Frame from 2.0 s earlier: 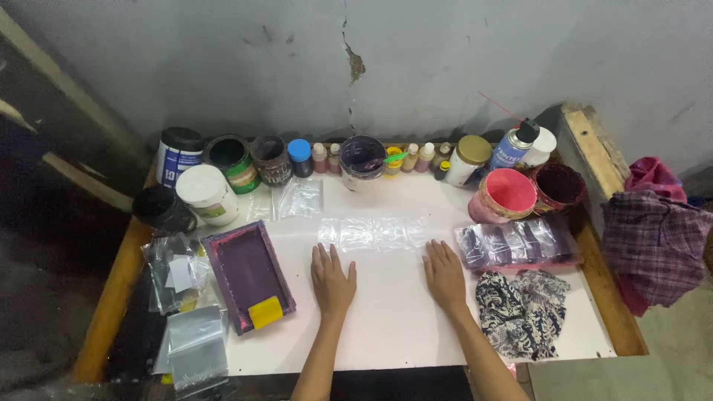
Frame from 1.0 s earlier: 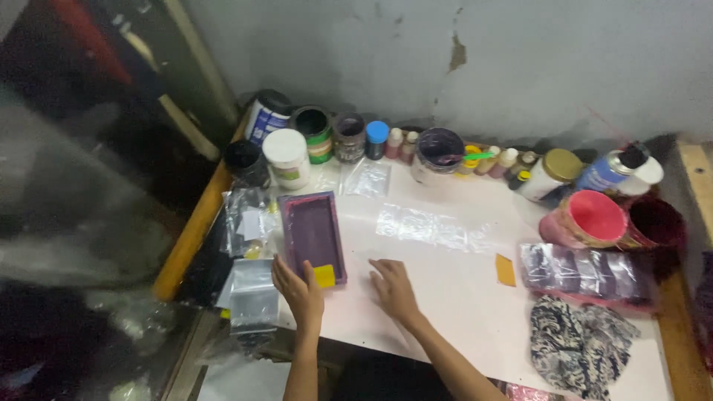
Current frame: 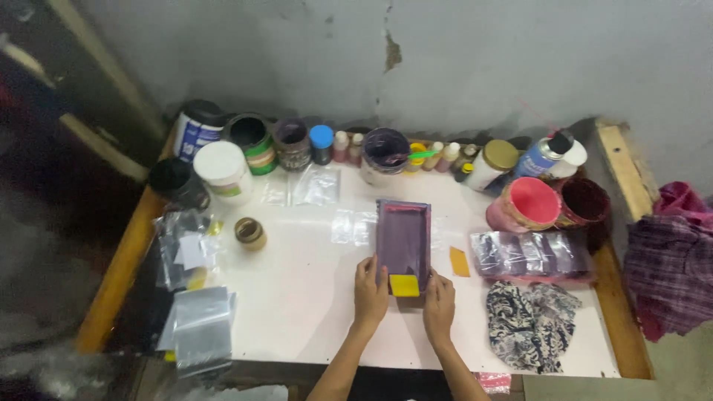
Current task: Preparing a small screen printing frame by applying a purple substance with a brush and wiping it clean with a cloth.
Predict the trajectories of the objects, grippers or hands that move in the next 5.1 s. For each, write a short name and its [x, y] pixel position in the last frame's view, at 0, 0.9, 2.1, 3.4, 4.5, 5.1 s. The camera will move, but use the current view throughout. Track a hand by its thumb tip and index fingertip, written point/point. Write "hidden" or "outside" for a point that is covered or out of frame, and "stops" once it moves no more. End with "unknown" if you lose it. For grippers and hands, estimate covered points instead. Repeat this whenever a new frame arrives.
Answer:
purple screen printing frame: [403, 247] [433, 234] stops
yellow squeegee: [403, 285] [438, 265] [434, 265] [439, 220] stops
left hand: [384, 267]/[377, 252] [412, 260]/[407, 241] [446, 281]/[418, 226] stops
right hand: [434, 281]/[432, 269] [466, 264]/[462, 254] [436, 275]/[431, 263] [444, 225]/[437, 224] [441, 231]/[441, 233] [441, 227]/[441, 229]

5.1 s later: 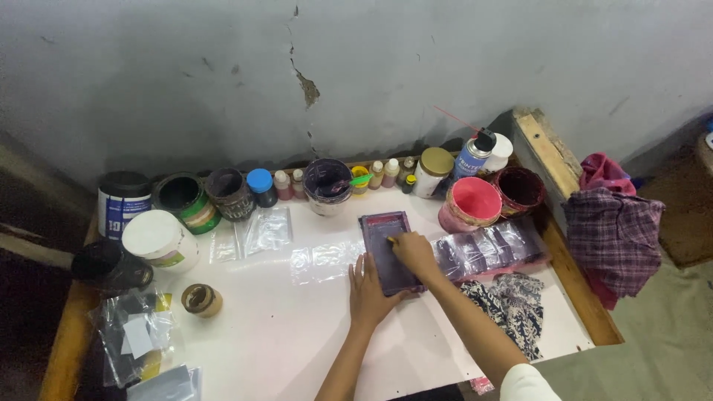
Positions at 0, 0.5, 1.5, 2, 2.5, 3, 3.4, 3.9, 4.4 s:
yellow squeegee: [393, 241] [390, 238] [392, 251] [395, 277] [383, 233] [389, 259] [396, 282] [388, 231] [400, 263]
right hand: [397, 244]/[398, 245] [392, 237]/[396, 240] [395, 262]/[389, 259] [400, 290]/[397, 282] [390, 236]/[382, 237] [396, 264]/[387, 258] [401, 291]/[394, 283] [393, 231]/[384, 229] [406, 272]/[396, 266]

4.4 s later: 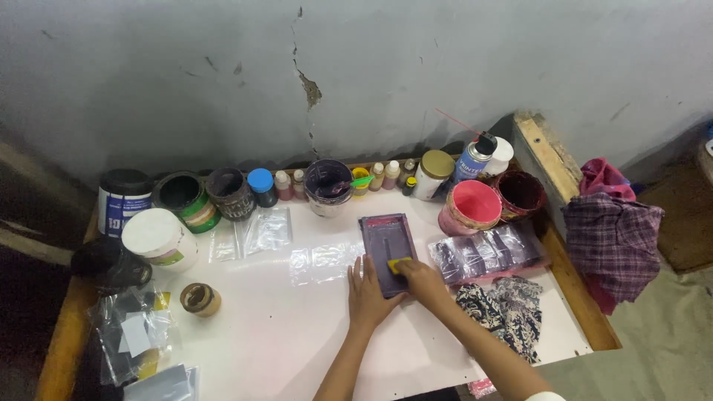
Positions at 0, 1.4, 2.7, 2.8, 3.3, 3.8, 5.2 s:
yellow squeegee: [399, 265] [388, 268] [399, 291] [404, 289] [394, 275] stops
right hand: [405, 274]/[395, 268] [398, 271]/[384, 266] [408, 293]/[398, 295] [407, 292]/[399, 293] [394, 275]/[392, 275] [396, 278]/[394, 279] [404, 289]/[393, 277]

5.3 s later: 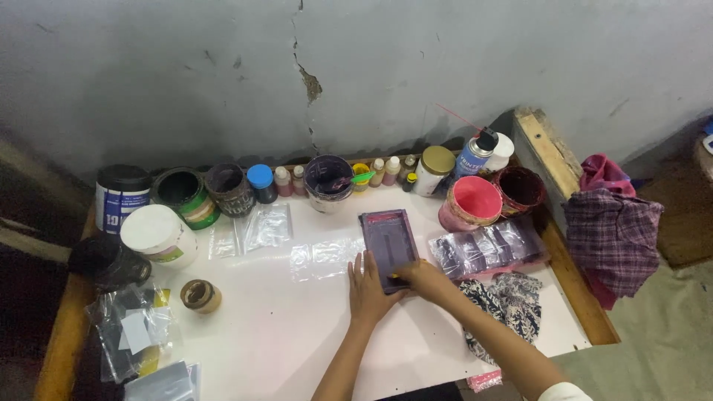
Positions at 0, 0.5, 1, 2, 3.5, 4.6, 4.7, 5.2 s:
yellow squeegee: [398, 275] [385, 231] [391, 264] [396, 276] [400, 270] [395, 269] [396, 277] [389, 229]
left hand: [411, 293]/[371, 253] [411, 292]/[370, 252] [410, 293]/[371, 252] [389, 297]/[371, 236] [383, 288]/[372, 237] [381, 285]/[373, 237] [382, 289]/[373, 237] [379, 276]/[376, 238]
right hand: [405, 287]/[391, 276] [393, 234]/[381, 232] [401, 270]/[388, 262] [402, 278]/[394, 276] [400, 275]/[400, 274] [399, 275]/[391, 270] [402, 281]/[393, 278] [392, 229]/[384, 228]

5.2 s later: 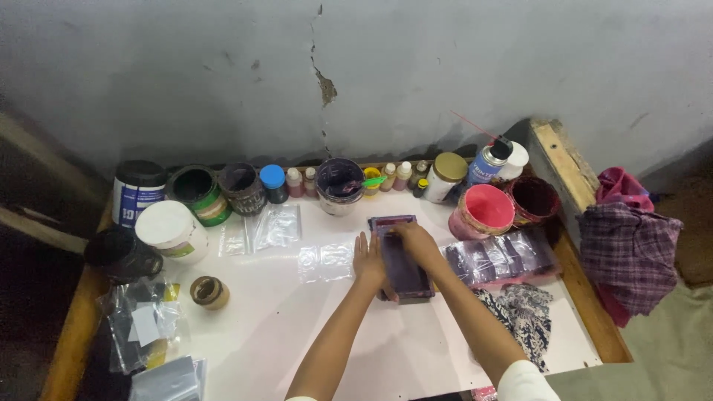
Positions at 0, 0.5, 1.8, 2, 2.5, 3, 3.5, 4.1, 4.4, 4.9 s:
yellow squeegee: [394, 232] [395, 250] [394, 251] [397, 266] [403, 289] [407, 290] [409, 288] [410, 287] [412, 287] [416, 286]
left hand: [382, 278]/[380, 240] [382, 283]/[378, 239] [383, 285]/[379, 240] [384, 285]/[379, 238] [388, 296]/[378, 238] [399, 300]/[376, 238] [373, 280]/[365, 261] stops
right hand: [397, 232]/[389, 231] [397, 249]/[387, 250] [402, 251]/[391, 250] [406, 267]/[394, 264] [411, 292]/[403, 290] [404, 288]/[402, 278] [422, 269]/[426, 265] stops

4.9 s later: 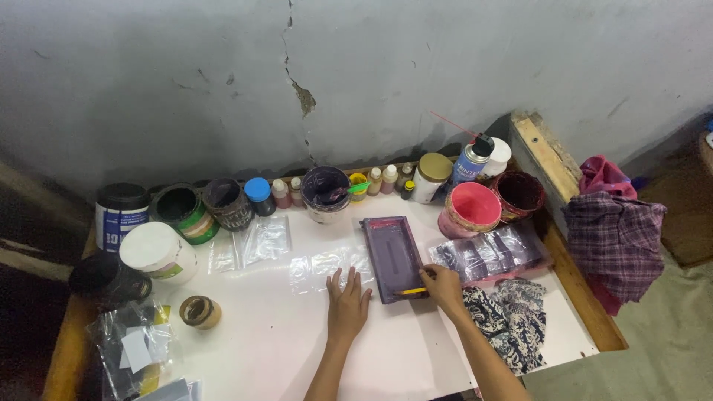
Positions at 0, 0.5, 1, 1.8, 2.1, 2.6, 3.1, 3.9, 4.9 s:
purple screen printing frame: [396, 258] [386, 259] [354, 277] [361, 266] [360, 268] [359, 269] stops
yellow squeegee: [413, 291] [402, 294] [369, 313] [373, 302] [369, 303] stops
black and white patterned cloth: [507, 323] [507, 323] [507, 323] [507, 323] [507, 323] [471, 326] [437, 335] [404, 344] [395, 332]
left hand: [368, 290]/[358, 273] [359, 288]/[355, 269] [340, 302]/[330, 293] [344, 291]/[336, 281] [343, 291]/[334, 280] stops
right hand: [421, 271]/[423, 268] [411, 275]/[414, 269] [384, 291]/[385, 285] [398, 292]/[398, 278] [444, 301]/[448, 288] [406, 330]/[411, 328] [459, 304]/[481, 301] [423, 288]/[426, 298] [392, 289]/[387, 275]

